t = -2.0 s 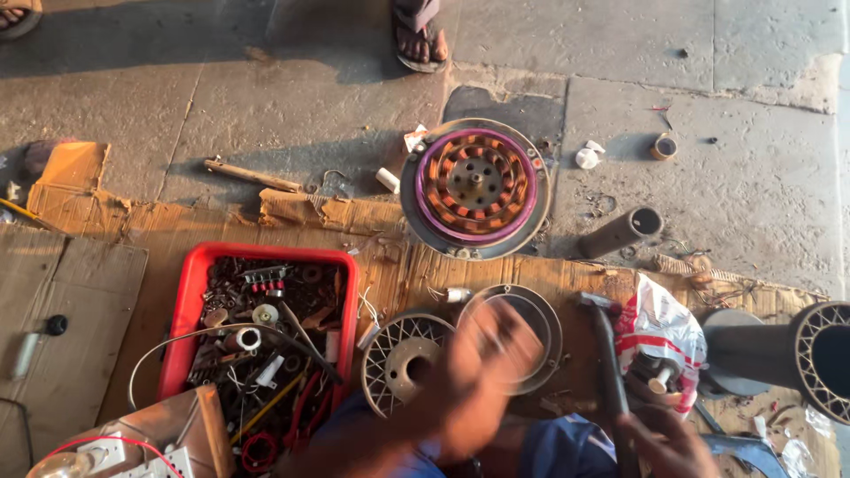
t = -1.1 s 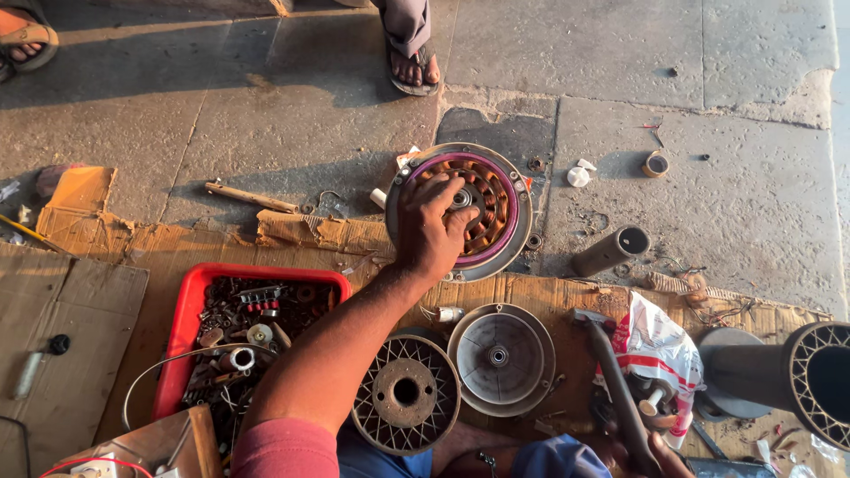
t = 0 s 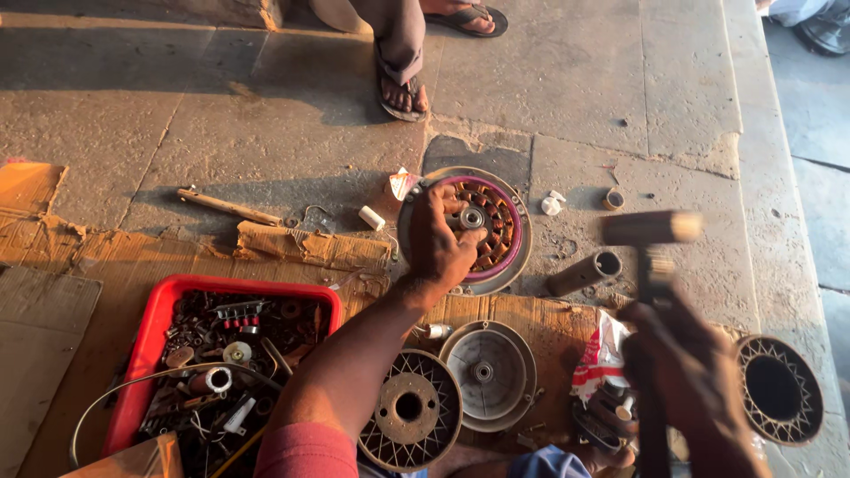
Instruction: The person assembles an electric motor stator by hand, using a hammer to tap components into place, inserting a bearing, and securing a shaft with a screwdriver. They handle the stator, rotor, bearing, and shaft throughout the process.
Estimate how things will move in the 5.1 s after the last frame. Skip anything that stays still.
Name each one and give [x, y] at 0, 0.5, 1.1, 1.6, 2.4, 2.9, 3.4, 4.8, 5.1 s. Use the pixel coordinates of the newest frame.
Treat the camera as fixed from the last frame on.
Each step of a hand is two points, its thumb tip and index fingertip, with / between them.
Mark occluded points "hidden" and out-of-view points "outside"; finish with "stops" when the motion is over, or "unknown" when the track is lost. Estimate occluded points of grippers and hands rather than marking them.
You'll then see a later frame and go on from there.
long-handled hammer: [652, 325] [534, 297] [538, 258] [530, 301] [527, 294] [554, 271] [540, 271] [601, 411] [594, 406]
left hand: [483, 232]/[453, 188] [487, 228]/[457, 194] [489, 225]/[455, 185] [490, 217]/[458, 178] [486, 223]/[459, 190] [487, 226]/[461, 185] [487, 223]/[458, 181] [333, 344]/[321, 341] [363, 395]/[349, 381]
right hand: [643, 311]/[636, 298] [506, 268]/[514, 236] [516, 249]/[516, 229] [510, 254]/[508, 239] [512, 262]/[512, 230] [521, 239]/[517, 234] [518, 242]/[515, 214] [562, 376]/[557, 340] [559, 400]/[564, 381]

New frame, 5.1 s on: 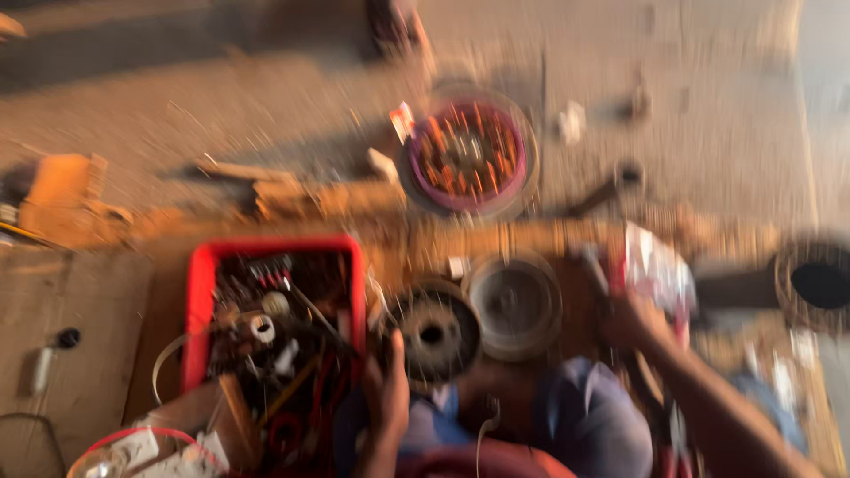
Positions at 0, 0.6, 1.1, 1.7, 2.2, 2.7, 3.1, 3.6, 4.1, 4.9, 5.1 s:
long-handled hammer: [618, 319] [582, 309] stops
round metal motor cover: [511, 305] [512, 296] [532, 276] [433, 322] [432, 333] stops
dark stand with lattice top: [429, 333] [434, 337] [454, 324] hidden hidden hidden hidden hidden hidden hidden hidden
threaded puller bolt with nut and handle: hidden hidden hidden hidden hidden hidden [248, 430] [347, 331] [511, 368] [396, 310] [415, 306]
short metal sleeve: hidden hidden hidden hidden hidden [283, 350] [288, 426] [380, 401] [495, 443] [436, 337] [468, 334]
left hand: [395, 332]/[382, 322] [399, 344]/[388, 329] [426, 338]/[423, 335] [271, 359]/[273, 355] [281, 312]/[291, 315] [271, 329]/[286, 333] [284, 418]/[262, 418] [364, 371]/[374, 379] [510, 390]/[522, 414] [400, 310]/[424, 312] [439, 312]/[451, 303]
right hand: [590, 321]/[595, 303] [496, 346]/[505, 320] [559, 302]/[566, 289] [504, 383]/[484, 369] [610, 343]/[603, 331] [595, 348]/[590, 335] [594, 339]/[586, 327] [568, 317]/[555, 296] [542, 308]/[525, 316] [559, 284]/[555, 283] [503, 349]/[498, 305]

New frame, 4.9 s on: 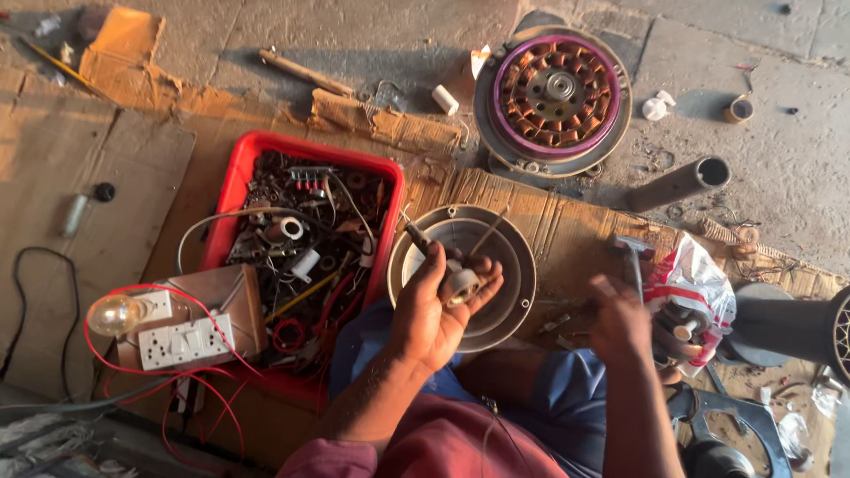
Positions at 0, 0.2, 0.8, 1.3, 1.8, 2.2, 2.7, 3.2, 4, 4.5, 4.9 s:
threaded puller bolt with nut and handle: [428, 247] [448, 248] [403, 264] [389, 267] [379, 267] [375, 268] [162, 346] [179, 337] [312, 307] [399, 258] [386, 254]
short metal sleeve: [461, 284] [494, 289] [506, 287] [444, 285] [433, 284] [431, 283] [231, 317] [245, 311] [363, 284] [518, 273] [474, 275]
small metal ring: hidden hidden hidden [521, 305] [553, 301] [560, 301] [510, 274] [509, 271] hidden hidden hidden
left hand: [433, 248]/[455, 256] [471, 260]/[485, 255] [433, 264]/[440, 267] [431, 270]/[432, 270] [421, 270]/[421, 264] [416, 271]/[408, 254] [203, 320]/[195, 305] [217, 313]/[204, 298] [338, 280]/[332, 268] [418, 257]/[434, 258] [393, 255]/[409, 251]
right hand: [592, 271]/[587, 270] [524, 315]/[530, 272] [506, 305]/[503, 273] [525, 312]/[517, 281] [559, 308]/[568, 289] [566, 294]/[574, 287] [517, 276]/[523, 262] [510, 285]/[512, 267] [446, 291]/[440, 258] [502, 299]/[514, 258] [469, 296]/[468, 257]

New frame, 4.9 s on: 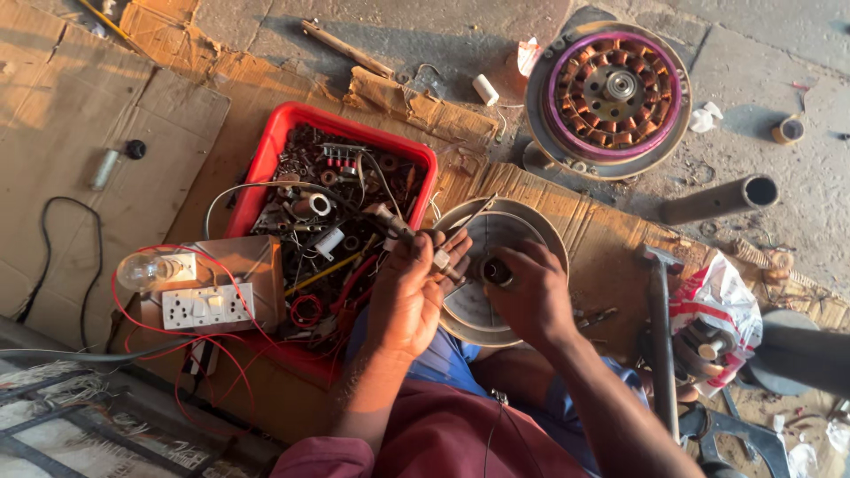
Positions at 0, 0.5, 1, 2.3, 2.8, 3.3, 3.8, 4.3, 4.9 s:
threaded puller bolt with nut and handle: [414, 240] [555, 292] [551, 291] [527, 287] [536, 289] [526, 285] [465, 262] [464, 252] [469, 248]
left hand: [421, 242]/[438, 239] [534, 300]/[533, 259] [532, 292]/[521, 240] [506, 288]/[500, 251] [512, 284]/[506, 245] [510, 289]/[504, 246] [445, 259]/[431, 219] [453, 248]/[443, 212] [492, 267]/[458, 211]
right hand: [491, 292]/[494, 252] [581, 328]/[589, 293] [573, 323]/[587, 292] [586, 311]/[568, 275] [559, 316]/[571, 278] [600, 301]/[580, 261] [484, 291]/[490, 249] [477, 294]/[498, 252] [484, 291]/[501, 251]

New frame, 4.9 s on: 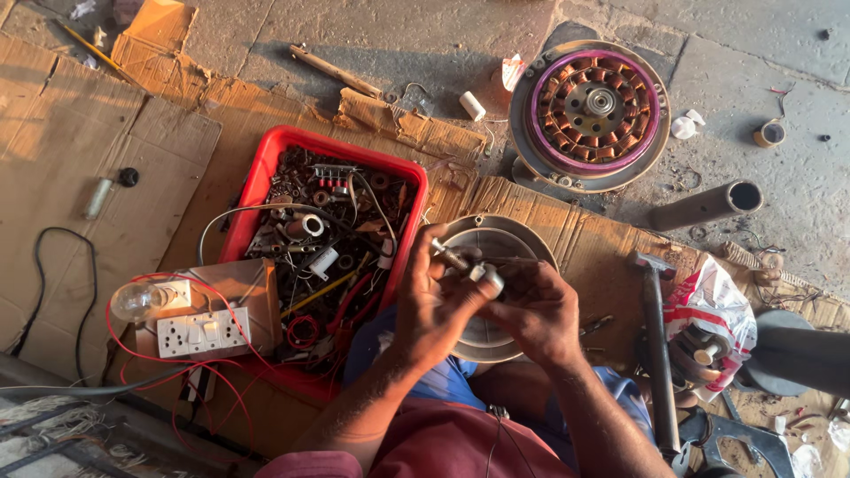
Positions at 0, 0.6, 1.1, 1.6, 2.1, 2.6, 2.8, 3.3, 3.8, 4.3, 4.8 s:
threaded puller bolt with nut and handle: [462, 263] [456, 262] [471, 280] [481, 284] [483, 285] [483, 282] [481, 286] [482, 281] [487, 279] stops
thin metal rod: hidden hidden hidden [557, 323] [547, 302] [531, 268] [524, 240] [554, 244] [608, 252] [517, 267] [494, 273]
left hand: [485, 282]/[450, 228] [480, 282]/[450, 229] [477, 290]/[481, 261] [482, 297]/[492, 277] [480, 298]/[489, 272] [481, 290]/[487, 270] [482, 285]/[487, 266] [484, 291]/[485, 273] [492, 290]/[490, 273] [499, 287]/[493, 268] [502, 289]/[496, 268]
right hand: [479, 305]/[494, 265] [530, 315]/[529, 300] [512, 324]/[517, 301] [566, 319]/[576, 314] [545, 310]/[550, 301] [500, 288]/[514, 278] [487, 279]/[499, 260] [562, 316]/[556, 297] [677, 266]/[703, 221] [557, 242]/[578, 226] [502, 276]/[501, 246]

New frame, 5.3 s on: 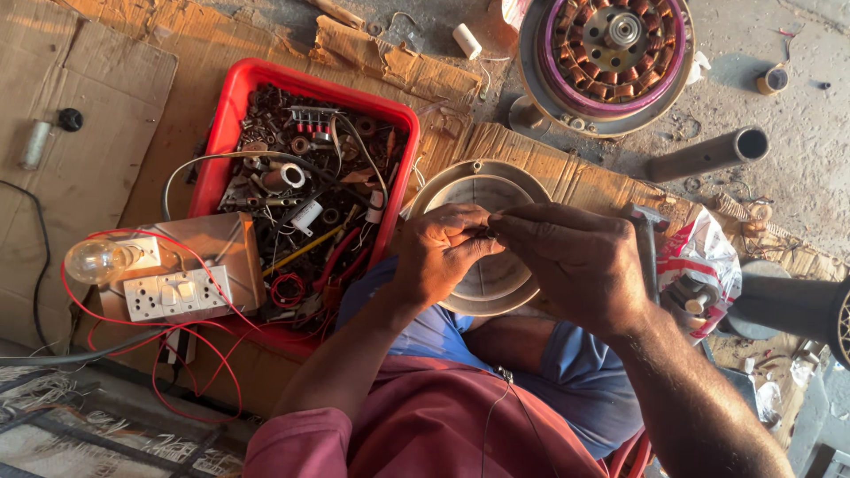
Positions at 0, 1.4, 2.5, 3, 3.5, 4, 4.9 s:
threaded puller bolt with nut and handle: [486, 232] [461, 222] [469, 217] [507, 228] [515, 228] [509, 241] [508, 244]
short metal sleeve: hidden [471, 235] [472, 241] [496, 250] [501, 255] stops
thin metal rod: [493, 228] [455, 216] [470, 206] [520, 217] [525, 216] hidden hidden
red-handled pliers: [655, 433] [655, 433] hidden [568, 230] [584, 228] [562, 255] [557, 246]
left hand: [496, 243]/[496, 224] [467, 231]/[466, 213] [478, 230]/[478, 217] [512, 237]/[515, 218] [519, 240]/[518, 226] [519, 242]/[523, 226] [514, 233]/[526, 224]
right hand: [510, 239]/[498, 219] [678, 295]/[683, 286] [676, 420]/[721, 388] [580, 292]/[558, 228] [585, 305]/[574, 236] [573, 306]/[575, 240] [574, 313]/[571, 232]

